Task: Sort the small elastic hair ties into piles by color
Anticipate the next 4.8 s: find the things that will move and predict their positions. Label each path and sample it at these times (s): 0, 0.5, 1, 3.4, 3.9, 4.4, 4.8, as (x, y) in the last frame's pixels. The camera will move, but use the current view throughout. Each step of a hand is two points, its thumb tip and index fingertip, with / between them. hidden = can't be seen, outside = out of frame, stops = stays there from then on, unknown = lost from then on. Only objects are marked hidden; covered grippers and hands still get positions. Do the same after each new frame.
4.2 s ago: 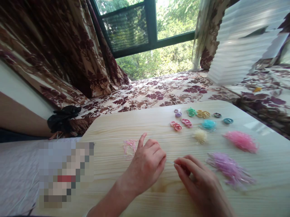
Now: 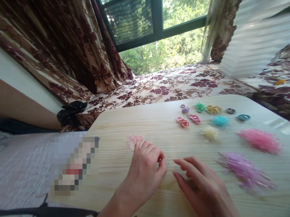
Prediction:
small pale hair tie: (169, 162) (172, 167) (179, 165) hidden hidden hidden hidden
small blue hair tie: hidden hidden hidden hidden hidden (148, 151) (170, 167)
left hand: (159, 156)/(163, 162) (163, 159)/(167, 166) (156, 154)/(163, 153) (131, 147)/(134, 151) (131, 147)/(135, 151) (143, 149)/(150, 149) (162, 160)/(171, 154)
right hand: (179, 171)/(174, 161) (181, 169)/(176, 161) (186, 168)/(180, 166) unknown

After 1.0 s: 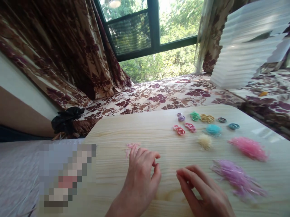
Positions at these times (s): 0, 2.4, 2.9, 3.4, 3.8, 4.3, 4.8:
small blue hair tie: hidden hidden hidden (146, 159) (168, 176) (173, 179) (221, 147)
left hand: (154, 162)/(161, 161) (129, 156)/(132, 159) (129, 155)/(133, 160) (141, 157)/(148, 157) (160, 169)/(169, 162) (163, 173)/(173, 167) (144, 165)/(152, 160)

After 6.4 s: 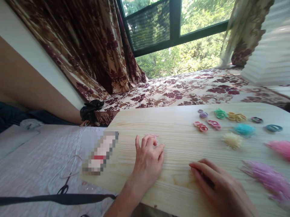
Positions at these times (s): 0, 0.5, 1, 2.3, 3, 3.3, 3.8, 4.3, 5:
small blue hair tie: hidden hidden (167, 163) (182, 169) (187, 167) (200, 161) (247, 134) (239, 131) hidden
left hand: (160, 150)/(165, 149) (160, 156)/(166, 155) (163, 158)/(166, 159) (174, 166)/(180, 172) (171, 162)/(177, 161) (169, 159)/(174, 160) (169, 160)/(174, 162) (169, 160)/(173, 161) (145, 149)/(149, 149)
right hand: (195, 169)/(190, 168) (197, 165)/(190, 167) (195, 165)/(190, 166) (190, 171)/(181, 160) (190, 169)/(185, 170) (206, 165)/(201, 167) (242, 137)/(243, 130) (236, 130)/(238, 123) (190, 164)/(185, 165)

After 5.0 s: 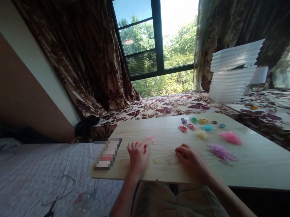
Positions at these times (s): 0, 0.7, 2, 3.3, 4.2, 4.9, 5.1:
small purple hair tie: hidden hidden hidden (170, 157) (170, 159) (229, 159) (235, 159)
left hand: (146, 147)/(149, 146) (144, 149)/(148, 148) (161, 152)/(163, 156) (167, 154)/(170, 157) (165, 156)/(167, 161) (162, 155)/(166, 154) (162, 156)/(165, 156)
right hand: (178, 150)/(175, 154) (177, 151)/(176, 155) (177, 151)/(175, 154) (176, 155)/(176, 160) (173, 158)/(173, 160) (232, 160)/(229, 162) (239, 158)/(237, 162)

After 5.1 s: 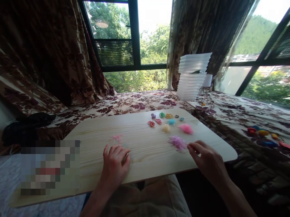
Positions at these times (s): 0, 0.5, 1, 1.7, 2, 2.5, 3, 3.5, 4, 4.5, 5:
small purple hair tie: hidden hidden hidden hidden hidden (114, 149) (136, 153) (139, 152) (153, 150) (184, 146) (179, 145)
left hand: (127, 154)/(131, 153) (127, 154)/(131, 154) (112, 150)/(116, 151) (111, 147)/(116, 143) (107, 148)/(110, 150) (111, 147)/(113, 152) (131, 151)/(133, 154) (134, 152)/(138, 155) (125, 154)/(130, 153) stops
right hand: (189, 145)/(188, 148) (185, 144)/(183, 145) (143, 150)/(142, 155) (142, 149)/(142, 154) (142, 149)/(143, 154) (143, 149)/(142, 154) (144, 150)/(141, 154) (142, 151)/(140, 152) (155, 149)/(154, 154) (186, 146)/(184, 148) (182, 146)/(179, 145)

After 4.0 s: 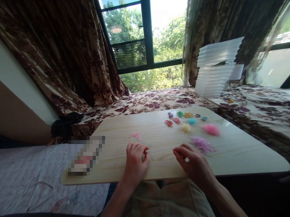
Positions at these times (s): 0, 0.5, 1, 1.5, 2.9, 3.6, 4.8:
small purple hair tie: (173, 151) (209, 148) (203, 147) hidden hidden hidden hidden
small purple hair tie: hidden hidden hidden hidden hidden (134, 147) (155, 153)
left hand: (144, 152)/(149, 151) (144, 152)/(148, 152) (145, 152)/(149, 152) (137, 146)/(140, 142) (135, 146)/(137, 149) (132, 145)/(134, 149) (150, 152)/(154, 147)
right hand: (175, 150)/(174, 154) (212, 149)/(209, 151) (206, 149)/(202, 147) (161, 147)/(160, 151) (160, 148)/(160, 151) (161, 148)/(160, 152) (159, 151)/(154, 148)

